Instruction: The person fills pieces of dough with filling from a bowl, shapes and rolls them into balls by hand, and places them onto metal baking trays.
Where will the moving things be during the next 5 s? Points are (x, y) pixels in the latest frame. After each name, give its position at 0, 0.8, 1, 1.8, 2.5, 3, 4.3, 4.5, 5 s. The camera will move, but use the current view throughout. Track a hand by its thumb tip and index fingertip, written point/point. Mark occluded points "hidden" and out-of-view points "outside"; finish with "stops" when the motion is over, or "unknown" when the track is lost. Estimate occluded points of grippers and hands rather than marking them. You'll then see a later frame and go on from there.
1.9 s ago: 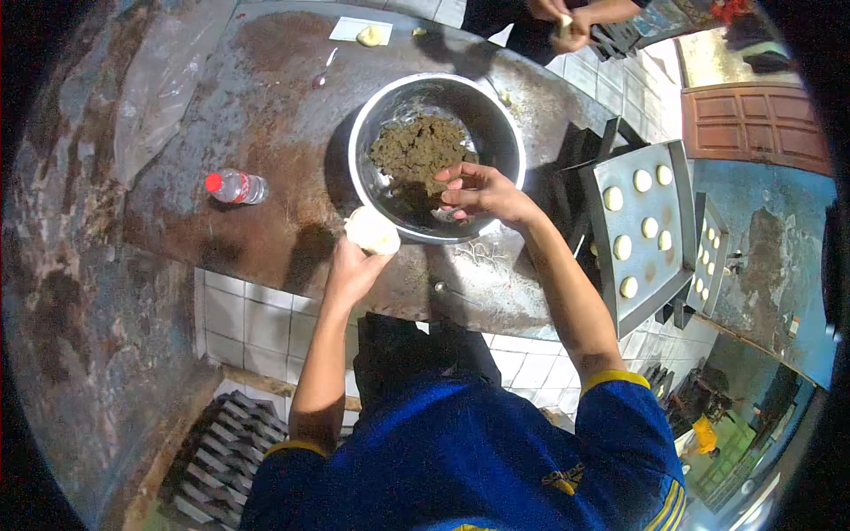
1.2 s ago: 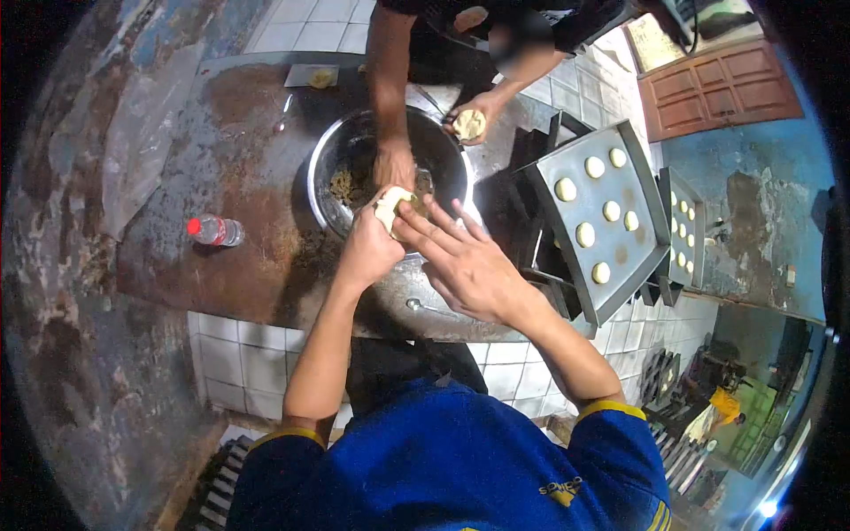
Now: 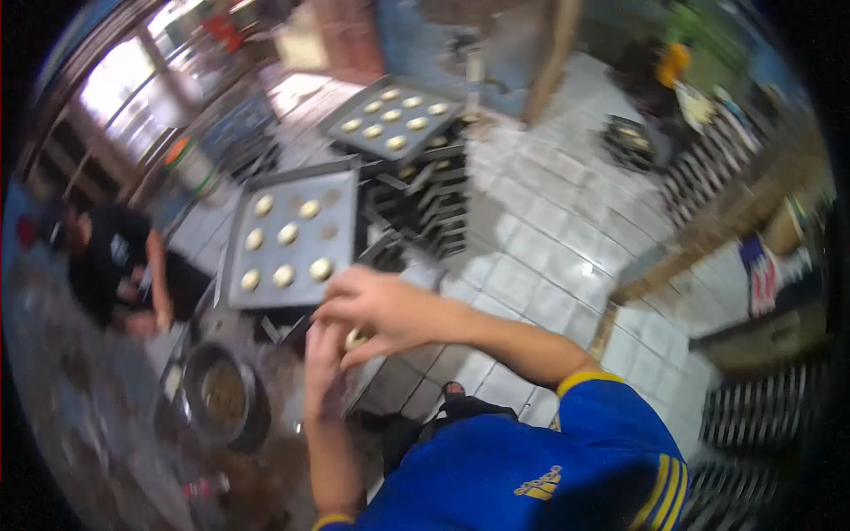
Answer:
pale dough ball: (356, 339) (218, 367) (180, 391) (283, 254) (322, 232) hidden (326, 228) stops
pale dough ball: hidden hidden hidden hidden hidden hidden (178, 319) (163, 374) (214, 449)
left hand: (344, 324)/(339, 302) (222, 368)/(191, 345) (179, 389)/(140, 365) (289, 251)/(266, 235) (282, 263)/(265, 260) (275, 264)/(263, 261) (159, 315)/(176, 315) (147, 376)/(154, 377) (216, 446)/(212, 446)
right hand: (353, 362)/(322, 314) (211, 366)/(206, 332) (187, 400)/(184, 392) (265, 261)/(259, 241) (309, 240)/(310, 217) (296, 236)/(298, 206) (174, 310)/(179, 310) (159, 356)/(165, 361) (211, 422)/(206, 420)

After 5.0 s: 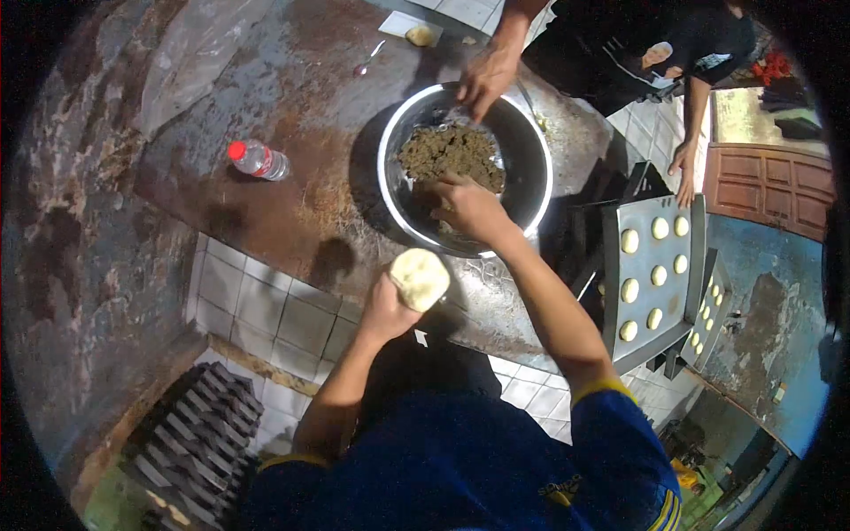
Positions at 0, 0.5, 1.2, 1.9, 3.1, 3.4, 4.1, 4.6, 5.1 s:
pale dough ball: (420, 277) (341, 284) (367, 217) (505, 235) (576, 498) (602, 502) (645, 493) (686, 383) (690, 355)
left hand: (433, 289)/(420, 265) (360, 286)/(355, 277) (377, 229)/(367, 209) (514, 256)/(523, 216) (588, 493)/(588, 485) (609, 515)/(609, 505) (647, 523)/(680, 496) (682, 398)/(701, 371) (691, 334)/(705, 307)
right hand: (438, 210)/(434, 190) (418, 188)/(413, 182) (427, 177)/(424, 170) (548, 287)/(538, 249) (572, 523)/(598, 513) (607, 512)/(614, 501) (634, 509)/(658, 486) (696, 411)/(711, 393) (680, 317)/(686, 303)

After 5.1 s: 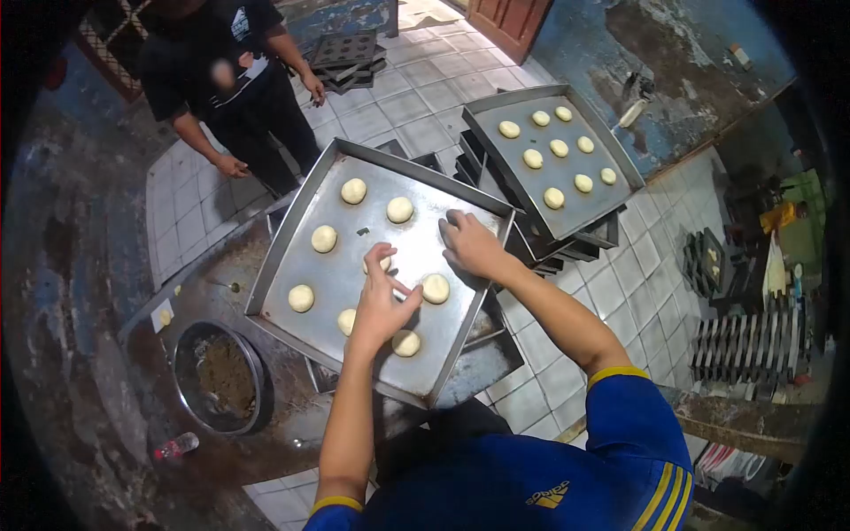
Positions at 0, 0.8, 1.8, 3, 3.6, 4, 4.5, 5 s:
pale dough ball: (410, 277) (428, 142) stops
pale dough ball: hidden hidden hidden (392, 338) (266, 415) (215, 454) (197, 483) (185, 457)
left hand: (418, 288)/(388, 246) (471, 265)/(457, 221) (271, 510)/(257, 499) (376, 350)/(374, 348) (228, 400)/(250, 396) (223, 461)/(212, 445) (202, 483)/(195, 477) (189, 459)/(183, 452)
right hand: (444, 255)/(442, 229) (507, 338)/(503, 310) (405, 475)/(404, 463) (400, 343)/(388, 339) (258, 386)/(262, 385) (179, 442)/(185, 428) (217, 409)/(212, 402) (170, 422)/(176, 428)

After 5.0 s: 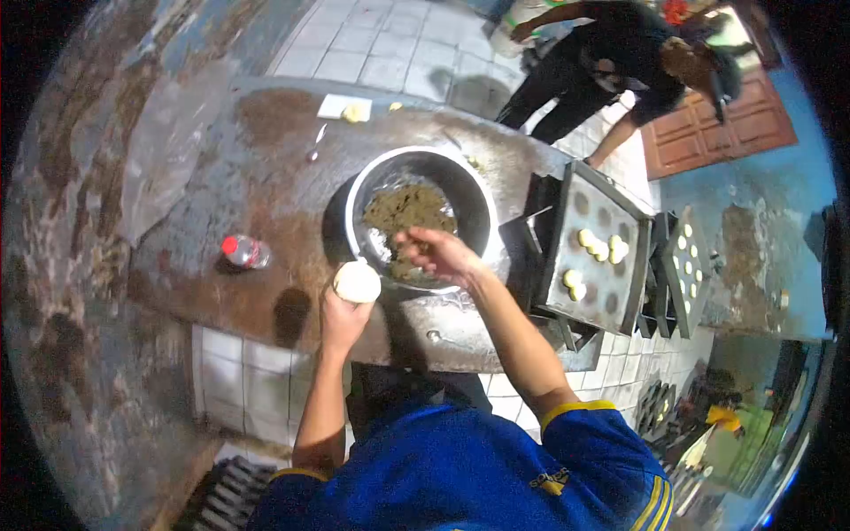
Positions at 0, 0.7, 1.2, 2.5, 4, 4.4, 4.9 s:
pale dough ball: (357, 283) (403, 315) (510, 393) (589, 401) (581, 391) (589, 406) (625, 332)
left hand: (371, 289)/(361, 274) (440, 346)/(425, 324) (530, 424)/(531, 407) (610, 452)/(622, 435) (632, 470)/(645, 448) (653, 457)/(679, 426) (649, 343)/(658, 316)
right hand: (414, 228)/(404, 241) (509, 313)/(487, 302) (583, 420)/(570, 417) (606, 469)/(627, 460) (599, 454)/(618, 420) (633, 447)/(651, 419) (662, 344)/(668, 328)

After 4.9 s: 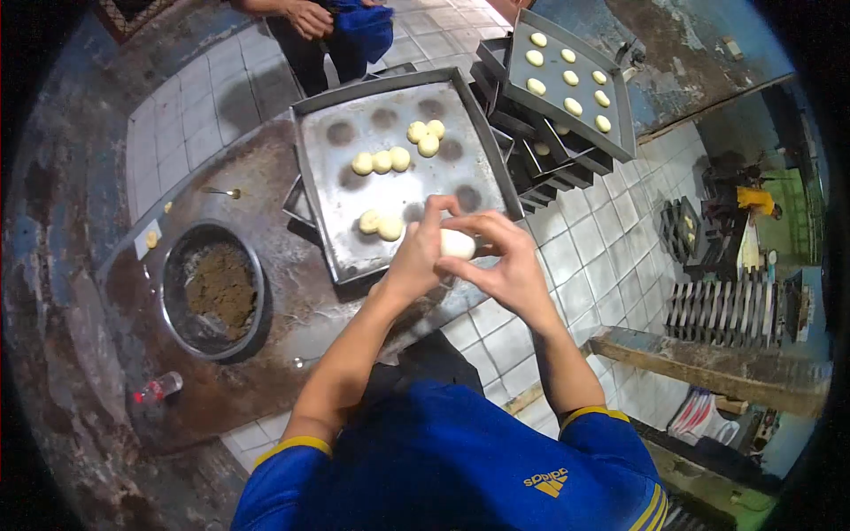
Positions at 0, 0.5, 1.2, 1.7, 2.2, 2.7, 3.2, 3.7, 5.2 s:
pale dough ball: (454, 246) (462, 221) (470, 195) stops
pale dough ball: (389, 228) (389, 228) (389, 232) (282, 263) (188, 376) (203, 415) (178, 406) (172, 352) (491, 465)
left hand: (469, 254)/(450, 208) (372, 226)/(346, 198) (368, 225)/(368, 209) (229, 255)/(265, 260) (183, 372)/(168, 352) (199, 418)/(185, 409) (171, 403)/(166, 398) (163, 360)/(154, 351) (500, 474)/(493, 449)
right hand: (448, 264)/(450, 227) (454, 202)/(448, 165) (402, 225)/(401, 219) (255, 263)/(264, 261) (145, 376)/(148, 363) (190, 302)/(182, 296) (190, 290)/(183, 283) (148, 365)/(155, 347) (537, 506)/(529, 484)

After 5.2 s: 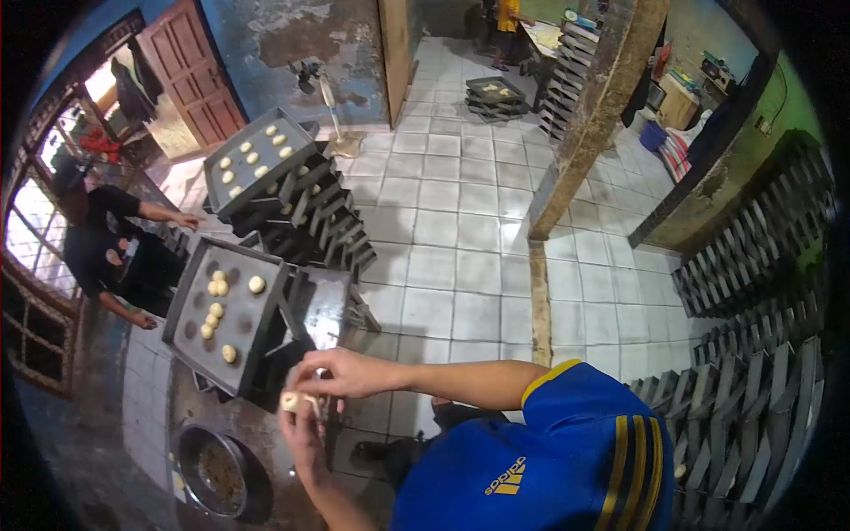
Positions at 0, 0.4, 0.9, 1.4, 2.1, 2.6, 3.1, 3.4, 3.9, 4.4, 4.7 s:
pale dough ball: (294, 401) (292, 415) (190, 436) (164, 473) (217, 346) (231, 334) (241, 327) stops
pale dough ball: (216, 311) (216, 311) (216, 311) (216, 311) (216, 311) (216, 311) (216, 311) (213, 312) (204, 311) (159, 409) (192, 487)
left hand: (301, 401)/(297, 391) (273, 406)/(290, 404) (173, 440)/(165, 423) (164, 475)/(136, 437) (215, 332)/(192, 327) (228, 352)/(217, 355) (223, 355)/(217, 355) (209, 322)/(195, 315) (182, 309)/(198, 307) (132, 417)/(146, 408) (183, 479)/(183, 478)
right hand: (304, 398)/(295, 387) (294, 441)/(270, 411) (198, 449)/(189, 434) (181, 480)/(157, 459) (189, 346)/(183, 329) (233, 330)/(218, 328) (201, 307)/(198, 303) (213, 312)/(206, 307) (197, 311)/(195, 309) (141, 402)/(146, 404) (165, 493)/(169, 490)

